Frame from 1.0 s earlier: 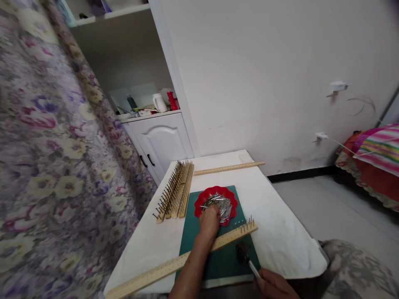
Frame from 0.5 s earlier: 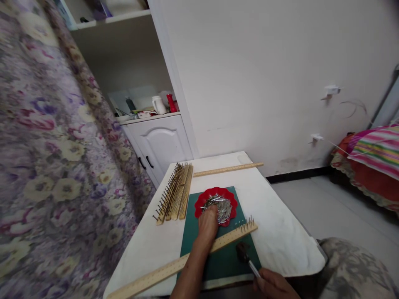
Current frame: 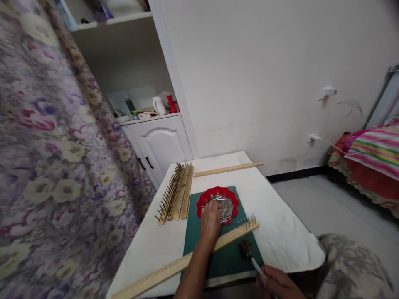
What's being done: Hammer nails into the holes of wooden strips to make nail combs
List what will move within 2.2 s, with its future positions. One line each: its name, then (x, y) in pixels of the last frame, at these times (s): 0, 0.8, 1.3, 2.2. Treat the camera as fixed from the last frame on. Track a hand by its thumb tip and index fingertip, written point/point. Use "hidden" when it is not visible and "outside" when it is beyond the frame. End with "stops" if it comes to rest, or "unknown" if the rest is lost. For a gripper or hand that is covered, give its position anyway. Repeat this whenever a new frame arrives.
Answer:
claw hammer: (254, 262) (261, 263) (261, 262) (259, 239)
steel nail: (219, 208) (237, 227) (239, 226) (242, 226)
left hand: (218, 210)/(220, 211) (235, 231)/(239, 236) (237, 230)/(240, 236) (238, 230)/(241, 235)
right hand: (258, 272)/(258, 287) (267, 272)/(267, 291) (269, 273)/(268, 289) (263, 247)/(263, 263)

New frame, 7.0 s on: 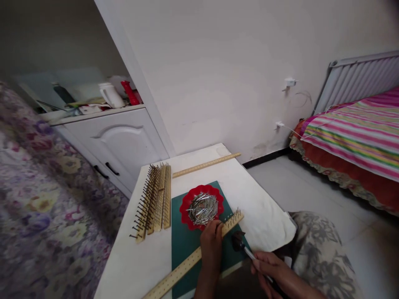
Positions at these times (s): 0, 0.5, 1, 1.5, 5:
claw hammer: (249, 252) (250, 252) (246, 241) (233, 229) hidden
left hand: (220, 224)/(224, 227) (221, 223)/(224, 225) (222, 226)/(225, 229) (221, 227)/(224, 233) (208, 232)/(212, 235)
right hand: (252, 259)/(252, 272) (254, 259)/(253, 270) (250, 249)/(251, 263) (235, 234)/(238, 244) unknown

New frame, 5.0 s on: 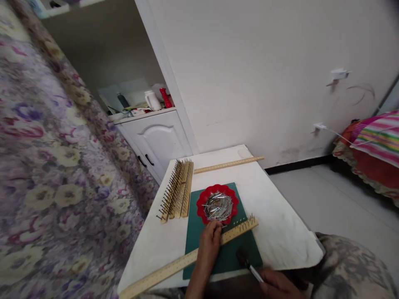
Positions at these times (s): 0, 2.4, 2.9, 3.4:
claw hammer: hidden (261, 255) (249, 237) (251, 234)
steel nail: (220, 224) (239, 229) stops
left hand: (219, 228)/(223, 231) (237, 231)/(238, 236) stops

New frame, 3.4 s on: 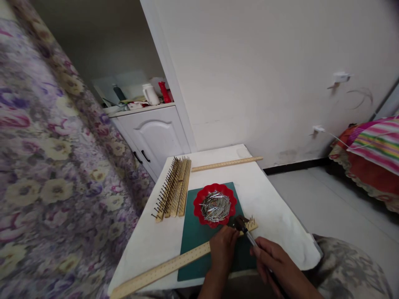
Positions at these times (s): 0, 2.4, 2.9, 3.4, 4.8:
claw hammer: (249, 236) hidden hidden (250, 266) (250, 257)
steel nail: hidden (212, 208) (214, 208) (224, 231) (230, 230)
left hand: (235, 232)/(236, 239) (211, 213)/(214, 211) (214, 212)/(218, 211) (224, 235)/(228, 241) (229, 232)/(232, 236)

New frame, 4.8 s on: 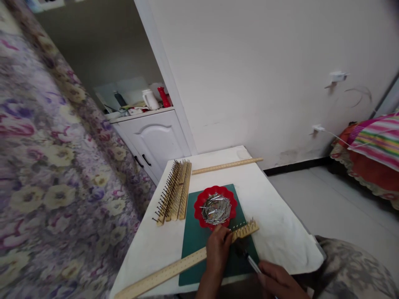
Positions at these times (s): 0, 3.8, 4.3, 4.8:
left hand: (230, 235)/(233, 239) (227, 242)/(231, 246) (233, 239)/(234, 243) (233, 238)/(234, 245)

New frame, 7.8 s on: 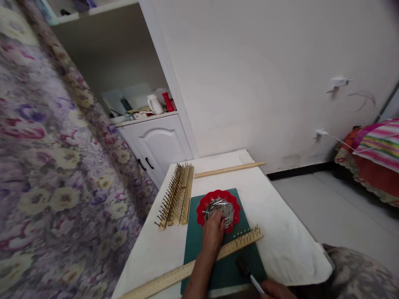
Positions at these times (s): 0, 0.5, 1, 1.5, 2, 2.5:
claw hammer: hidden hidden (253, 280) (254, 280) (249, 265) (245, 250)
steel nail: (222, 214) (222, 234) (227, 243) (230, 239) stops
left hand: (221, 221)/(225, 220) (220, 237)/(224, 239) (225, 245)/(229, 251) (228, 243)/(230, 249) (232, 242)/(233, 246) (229, 243)/(232, 250)

